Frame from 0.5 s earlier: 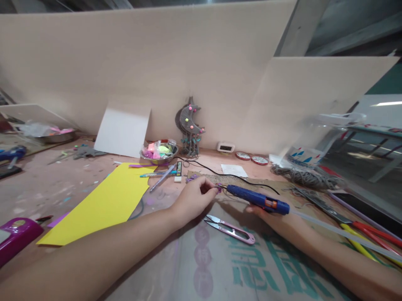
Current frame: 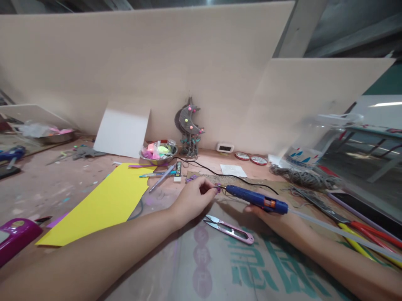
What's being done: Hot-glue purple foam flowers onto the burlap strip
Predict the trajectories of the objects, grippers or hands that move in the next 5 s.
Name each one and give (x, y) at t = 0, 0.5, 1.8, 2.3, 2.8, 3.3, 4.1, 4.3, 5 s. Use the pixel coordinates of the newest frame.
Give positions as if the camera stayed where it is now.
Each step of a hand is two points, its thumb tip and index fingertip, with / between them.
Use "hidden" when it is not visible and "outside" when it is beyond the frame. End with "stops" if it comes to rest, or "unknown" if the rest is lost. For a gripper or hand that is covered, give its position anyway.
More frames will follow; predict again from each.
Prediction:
blue hot glue gun: (258, 199) (259, 199) (259, 200) (276, 173) (248, 161) stops
left hand: (216, 190)/(214, 192) (217, 189)/(215, 192) (216, 188)/(214, 191) (217, 188)/(213, 191) (217, 189)/(214, 192) (217, 188)/(214, 192) (221, 191)/(217, 194) (220, 191)/(217, 194) (223, 194)/(219, 196)
right hand: (246, 205)/(249, 207) (247, 203)/(249, 207) (247, 204)/(250, 206) (266, 179)/(259, 186) (246, 163)/(250, 167) (258, 177)/(258, 164) (233, 191)/(230, 193) (231, 193)/(231, 189) (229, 192)/(226, 197)

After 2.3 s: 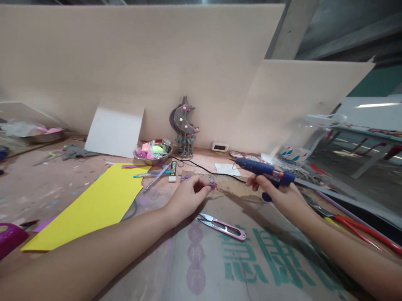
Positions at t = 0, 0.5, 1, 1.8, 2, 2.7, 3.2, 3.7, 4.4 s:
blue hot glue gun: (267, 171) (242, 160) stops
small purple flower: (213, 186) (214, 186) (213, 185) (216, 189) (215, 188) (218, 190) stops
left hand: (211, 187)/(207, 190) (211, 188)/(208, 190) (211, 187)/(208, 190) (215, 189)/(211, 192) (214, 190)/(211, 192) (217, 193)/(213, 194) (214, 189)/(213, 195) (215, 191)/(215, 199) (218, 196)/(219, 194)
right hand: (258, 177)/(252, 183) (240, 161)/(244, 165) (250, 175)/(251, 163) (226, 189)/(224, 191) (224, 191)/(225, 187) (223, 190)/(220, 195) (220, 193)/(218, 196) (225, 189)/(221, 192) (223, 190)/(220, 194)

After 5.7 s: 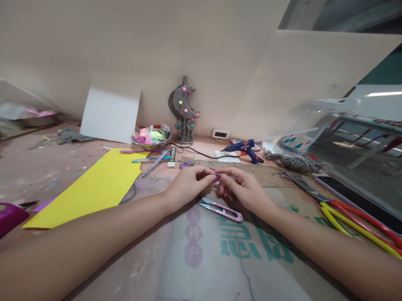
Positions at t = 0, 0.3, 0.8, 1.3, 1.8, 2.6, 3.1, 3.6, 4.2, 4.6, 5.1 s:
small purple flower: (218, 177) (218, 178) (218, 180) (218, 181) (216, 183) (218, 177) (217, 180) (218, 178) (216, 172) (217, 173) (207, 162)
left hand: (216, 177)/(217, 180) (217, 177)/(218, 180) (218, 178)/(217, 181) (218, 177)/(216, 182) (217, 176)/(215, 182) (215, 177)/(214, 180) (217, 177)/(216, 180) (217, 177)/(217, 178) (214, 175)/(213, 177) (214, 175)/(213, 177) (206, 164)/(205, 167)
right hand: (221, 176)/(214, 173) (219, 176)/(217, 176) (219, 177)/(220, 179) (220, 176)/(220, 180) (220, 177)/(219, 182) (223, 174)/(221, 182) (221, 177)/(220, 182) (221, 178)/(218, 181) (221, 176)/(219, 181) (223, 174)/(221, 171) (226, 177)/(223, 179)

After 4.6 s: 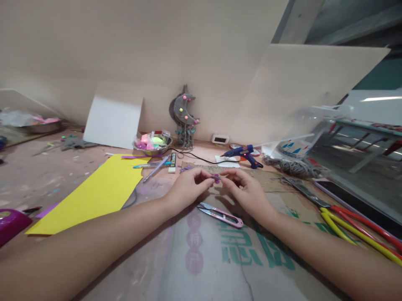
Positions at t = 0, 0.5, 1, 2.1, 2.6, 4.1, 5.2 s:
blue hot glue gun: (242, 151) (242, 151) (242, 151) (242, 151) (242, 151) (258, 172) (249, 185)
small purple flower: (217, 178) (207, 168) (212, 172) (217, 181) (214, 178) stops
left hand: (214, 181)/(213, 183) (206, 170)/(205, 173) (209, 174)/(208, 175) (218, 180)/(216, 184) (214, 179)/(213, 182) (212, 180)/(211, 181) (209, 180)/(209, 181)
right hand: (223, 179)/(221, 176) (226, 183)/(223, 185) (220, 199)/(214, 190) (221, 183)/(218, 186) (226, 180)/(228, 191) (246, 179)/(247, 183) (239, 189)/(243, 192)

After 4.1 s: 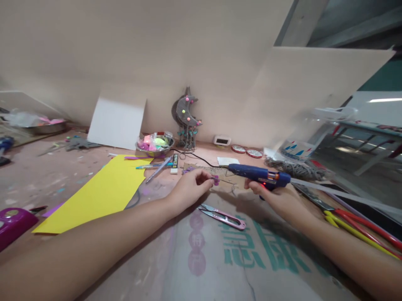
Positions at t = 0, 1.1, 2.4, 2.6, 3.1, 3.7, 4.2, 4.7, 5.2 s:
blue hot glue gun: (261, 175) (252, 187) (253, 187) (253, 187) (253, 186) (254, 186) (253, 186) (251, 190) (256, 183)
right hand: (249, 181)/(249, 185) (241, 191)/(245, 194) (241, 191)/(246, 195) (241, 191)/(246, 195) (242, 190)/(249, 194) (243, 190)/(247, 193) (243, 190)/(247, 195) (240, 193)/(249, 196) (246, 186)/(250, 192)

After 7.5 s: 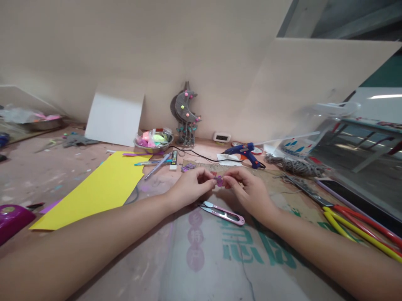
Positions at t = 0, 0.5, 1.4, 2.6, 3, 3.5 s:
left hand: (217, 182)/(213, 183) (219, 181)/(214, 183) (217, 180)/(214, 180) (220, 185)/(220, 185) stops

